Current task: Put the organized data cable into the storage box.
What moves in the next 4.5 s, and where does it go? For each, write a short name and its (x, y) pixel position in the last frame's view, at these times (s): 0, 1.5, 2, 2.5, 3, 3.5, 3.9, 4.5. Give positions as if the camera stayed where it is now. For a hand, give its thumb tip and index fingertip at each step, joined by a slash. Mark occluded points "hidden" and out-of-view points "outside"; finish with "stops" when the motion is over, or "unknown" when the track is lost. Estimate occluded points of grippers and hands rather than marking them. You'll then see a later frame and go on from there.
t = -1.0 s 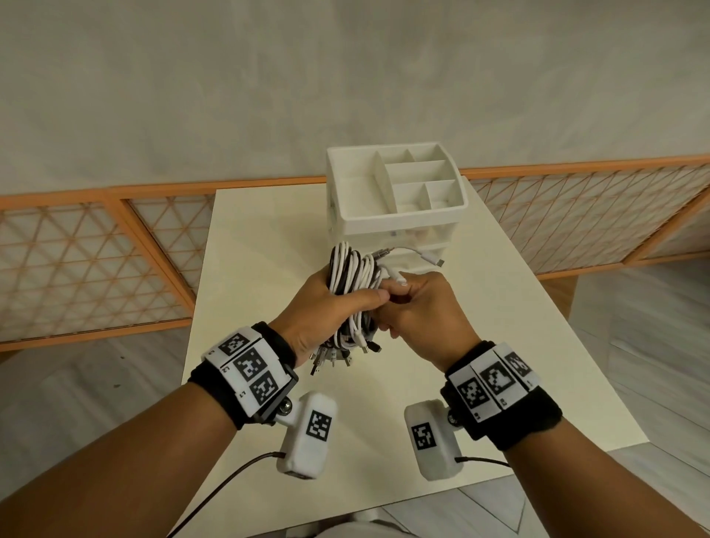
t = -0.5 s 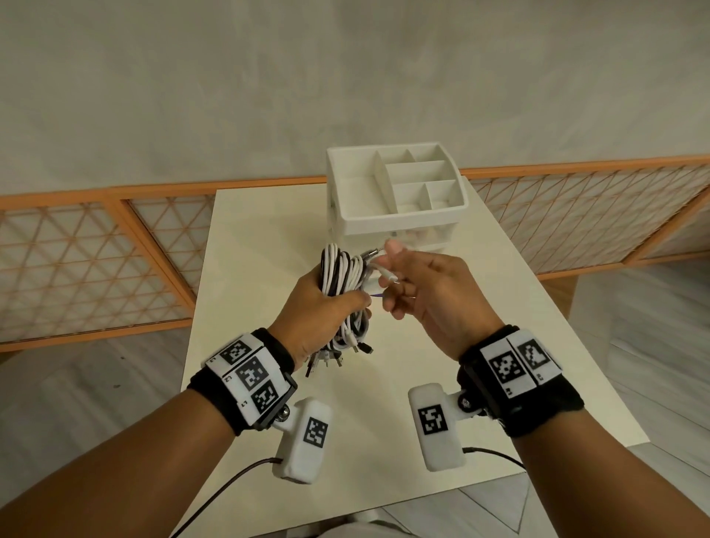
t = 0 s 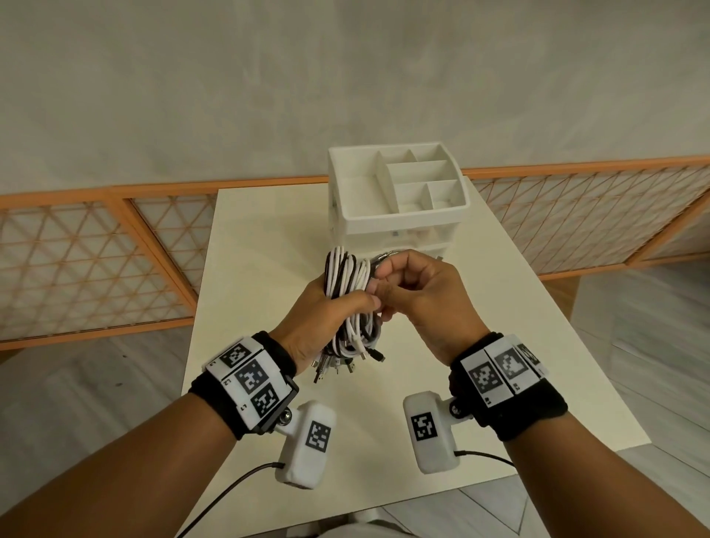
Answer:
bundle of black and white data cables: (351, 305) (345, 301) (360, 283) (371, 288) (451, 280) (462, 274) (467, 263) (405, 249)
clear plastic storage box drawer: (419, 251) (419, 251) (419, 251) (419, 251) (419, 251) (404, 246) (402, 270) (395, 280)
left hand: (374, 304)/(382, 297) (366, 293)/(367, 294) (389, 280)/(392, 271) (397, 291)/(401, 285) (396, 283)/(394, 279) (415, 270)/(410, 267) (424, 310)/(418, 306) (408, 334)/(400, 302)
right hand: (373, 287)/(379, 281) (378, 296)/(370, 292) (340, 323)/(366, 239) (354, 312)/(376, 244) (431, 294)/(445, 263) (447, 294)/(457, 261) (450, 282)/(461, 249) (403, 277)/(404, 226)

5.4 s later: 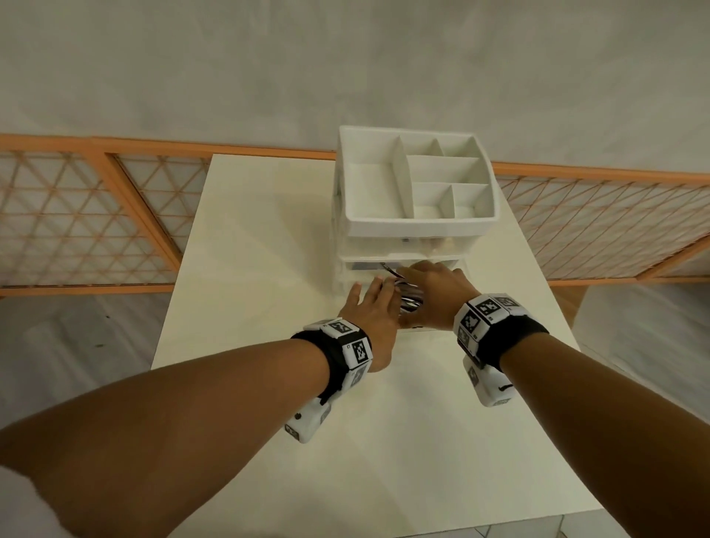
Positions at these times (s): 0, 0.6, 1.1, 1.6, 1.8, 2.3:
bundle of black and white data cables: (408, 295) (410, 295) (395, 273) (396, 272) (399, 270) (380, 265)
clear plastic storage box drawer: (402, 297) (408, 290) (404, 278) (403, 279) (402, 275) (395, 270)
left hand: (380, 343)/(393, 285) (392, 329)/(397, 277) (393, 327)/(393, 278) (393, 331)/(390, 274) (393, 330)/(391, 272) (373, 361)/(374, 331)
right hand: (396, 322)/(394, 277) (405, 324)/(416, 298) (406, 300)/(407, 294) (409, 298)/(399, 281) (413, 295)/(397, 276) (409, 283)/(405, 279)

